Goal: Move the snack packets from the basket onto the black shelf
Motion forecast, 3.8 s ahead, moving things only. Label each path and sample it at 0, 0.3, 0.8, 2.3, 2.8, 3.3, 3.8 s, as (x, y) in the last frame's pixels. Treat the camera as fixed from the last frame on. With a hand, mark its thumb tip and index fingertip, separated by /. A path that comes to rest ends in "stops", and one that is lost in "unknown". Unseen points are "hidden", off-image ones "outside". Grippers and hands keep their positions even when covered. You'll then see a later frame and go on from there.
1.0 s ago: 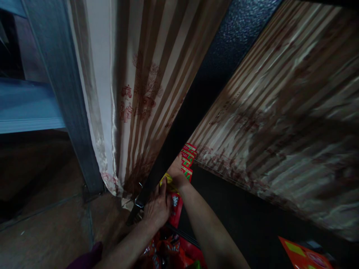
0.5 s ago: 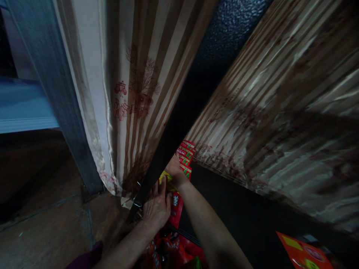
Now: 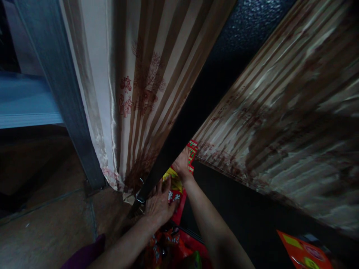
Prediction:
stack of red snack packets: (177, 177) (178, 174) (176, 171) (174, 172) (174, 170) stops
left hand: (175, 199)/(169, 177) (173, 196)/(167, 176) (168, 188)/(160, 174) (172, 203)/(174, 185) (172, 205)/(174, 187) (171, 202)/(175, 183) (172, 202)/(175, 183)
right hand: (176, 149)/(176, 143) (198, 177)/(202, 171) (187, 191)/(188, 184) (178, 184)/(186, 173) (167, 163)/(170, 154) (168, 151)/(169, 142) (167, 149)/(174, 139)

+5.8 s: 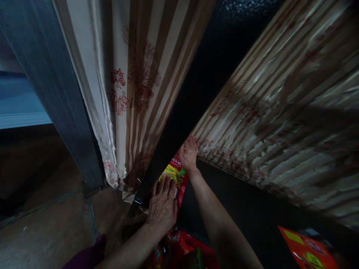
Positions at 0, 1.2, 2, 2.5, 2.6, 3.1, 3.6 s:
left hand: (175, 200)/(176, 181) (165, 184)/(162, 169) (164, 183)/(160, 168) (164, 183)/(161, 168) (163, 183)/(160, 168) (163, 183)/(160, 169) (164, 185)/(164, 173)

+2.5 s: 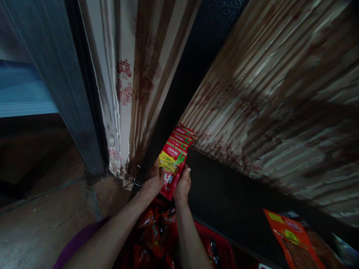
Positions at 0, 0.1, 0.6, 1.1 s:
right hand: (189, 168)/(185, 162) (188, 168)/(183, 161) (185, 169)/(186, 163) (162, 148)/(162, 140)

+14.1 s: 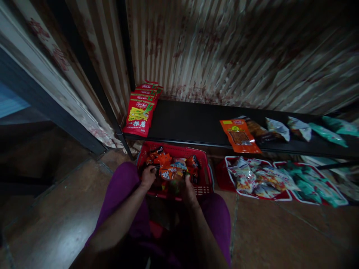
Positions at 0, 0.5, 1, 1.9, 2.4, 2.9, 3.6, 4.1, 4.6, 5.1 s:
orange and black snack packet: (170, 173) (171, 174) (173, 177) (171, 173) (178, 180) (182, 172) (183, 173) (180, 183) (187, 178) (187, 171)
left hand: (155, 169)/(158, 169) (159, 163)/(159, 167) (157, 165)/(160, 167) (164, 149)/(165, 153) (180, 153)/(178, 157) (176, 151)/(176, 154) (177, 187)/(175, 175) (172, 158)/(171, 155) (183, 170)/(177, 172) (183, 171)/(178, 166)

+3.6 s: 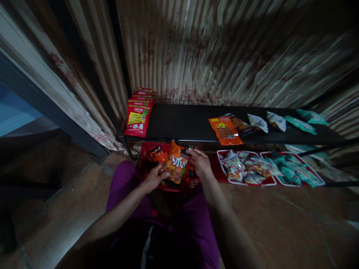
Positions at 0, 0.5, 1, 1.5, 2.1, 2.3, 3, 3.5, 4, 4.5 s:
orange and black snack packet: (177, 164) (174, 170) (179, 167) (180, 161) (173, 155) (172, 159) (169, 160) (170, 158) (169, 157) (165, 160)
left hand: (172, 174)/(171, 166) (165, 150)/(165, 149) (176, 159)/(172, 163) (176, 161)/(172, 158) (168, 153)/(166, 154) (168, 152)/(169, 154) (165, 147)/(165, 149) (166, 147)/(169, 152) (169, 143)/(168, 142) (163, 143)/(161, 143)
right hand: (188, 148)/(191, 150) (181, 150)/(185, 151) (186, 149)/(190, 150) (191, 145)/(191, 148) (178, 169)/(182, 169) (175, 172)/(177, 169) (178, 174)/(176, 169) (178, 173)/(179, 169) (175, 177)/(169, 174) (171, 181)/(172, 172)

